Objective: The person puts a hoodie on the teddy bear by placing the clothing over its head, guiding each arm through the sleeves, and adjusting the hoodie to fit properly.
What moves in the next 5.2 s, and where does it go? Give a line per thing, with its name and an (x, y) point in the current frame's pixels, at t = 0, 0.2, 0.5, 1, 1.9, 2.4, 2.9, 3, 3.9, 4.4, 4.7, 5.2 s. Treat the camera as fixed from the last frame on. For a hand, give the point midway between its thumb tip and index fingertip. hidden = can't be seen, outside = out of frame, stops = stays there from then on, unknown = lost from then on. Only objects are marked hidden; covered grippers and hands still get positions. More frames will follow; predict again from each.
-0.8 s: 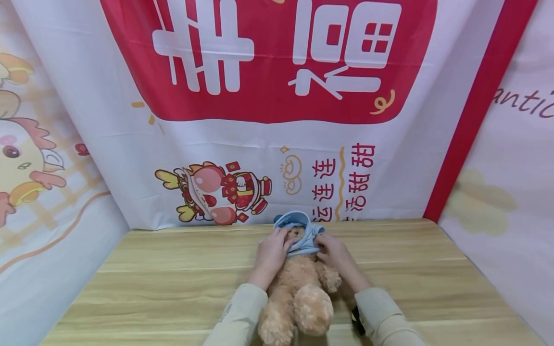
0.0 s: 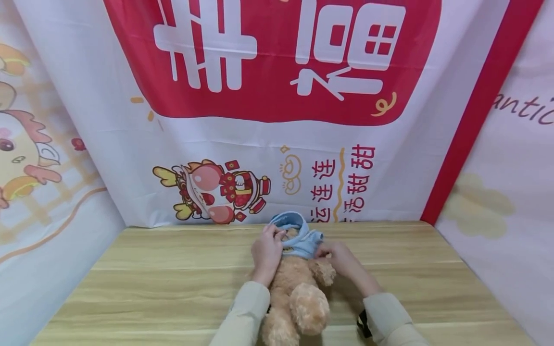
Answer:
brown teddy bear: (274, 240) (269, 232) (279, 242) (279, 252) (286, 272) (285, 273) (285, 277) (286, 277) (285, 274) (290, 280) (295, 278) (307, 274)
light blue hoodie: (259, 204) (248, 194) (266, 197) (275, 206) (291, 236) (292, 236) (299, 247) (300, 246) (299, 240) (303, 241) (301, 235) (306, 230)

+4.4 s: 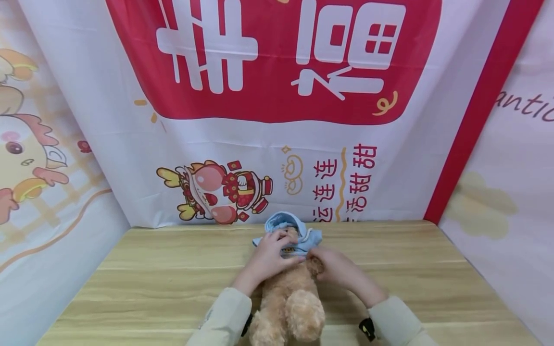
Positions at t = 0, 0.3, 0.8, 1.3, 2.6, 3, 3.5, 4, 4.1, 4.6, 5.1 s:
brown teddy bear: (293, 279) (297, 277) (309, 273) (315, 268) (294, 262) (289, 262) (292, 267) (298, 275) stops
light blue hoodie: (305, 240) (303, 235) (308, 229) (305, 223) (273, 221) (270, 226) (267, 232) (264, 237) (265, 237) (278, 233) (291, 230)
left hand: (297, 250) (296, 254) (300, 250) (300, 249) (282, 243) (275, 239) (285, 239) (283, 237) (284, 239) stops
right hand: (309, 268) (309, 261) (319, 254) (316, 243) (298, 261) (291, 258) (296, 241) (294, 225) (292, 227) (289, 237) (295, 237)

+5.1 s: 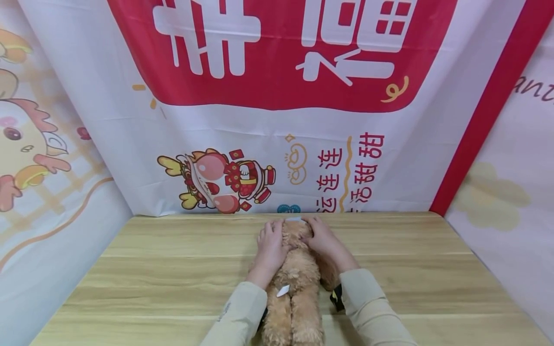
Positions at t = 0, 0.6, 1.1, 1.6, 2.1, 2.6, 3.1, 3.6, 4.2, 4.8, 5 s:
light blue hoodie: (293, 220) (296, 224) (300, 228) (299, 226) (293, 226) (298, 232) (299, 233) (296, 233) (297, 235) stops
right hand: (298, 228) (305, 236) (307, 240) (302, 235) (292, 238) (299, 227) (302, 231) (302, 233) (304, 236) (309, 235) (310, 235)

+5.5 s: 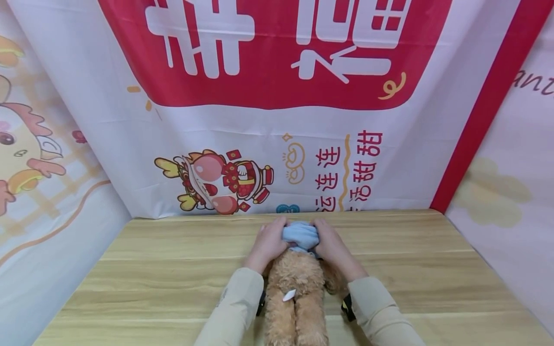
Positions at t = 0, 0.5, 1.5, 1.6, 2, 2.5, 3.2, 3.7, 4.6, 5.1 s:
brown teddy bear: (296, 272) (298, 272) (297, 272) (296, 272) (297, 270) (296, 270) (297, 271) (301, 263) stops
right hand: (309, 236) (309, 237) (307, 239) (305, 239) (301, 243) (301, 239) (302, 228) (313, 224) (316, 219) (312, 242)

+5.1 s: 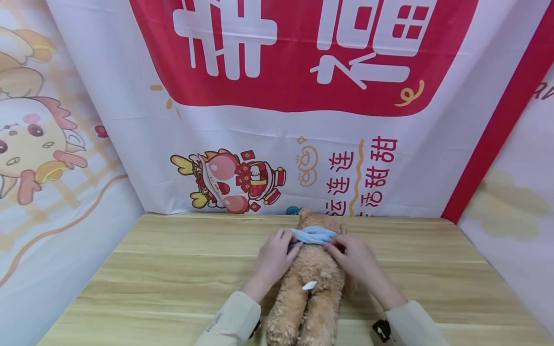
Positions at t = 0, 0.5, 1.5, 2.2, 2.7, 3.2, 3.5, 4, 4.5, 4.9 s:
left hand: (294, 243) (304, 250) (302, 257) (302, 259) (303, 254) (296, 252) (296, 252) (304, 253) (308, 251) (303, 252)
right hand: (323, 244) (329, 246) (325, 248) (328, 245) (329, 246) (317, 248) (320, 246) (319, 240) (312, 242) (313, 251)

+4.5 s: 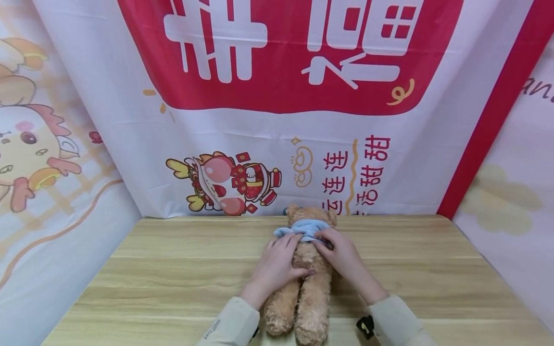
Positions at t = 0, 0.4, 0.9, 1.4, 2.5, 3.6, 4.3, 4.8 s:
left hand: (304, 251) (299, 252) (293, 249) (292, 249) (288, 250) (301, 247) (288, 253) (297, 255)
right hand: (308, 242) (310, 251) (319, 250) (318, 259) (327, 267) (316, 254) (322, 249) (323, 250)

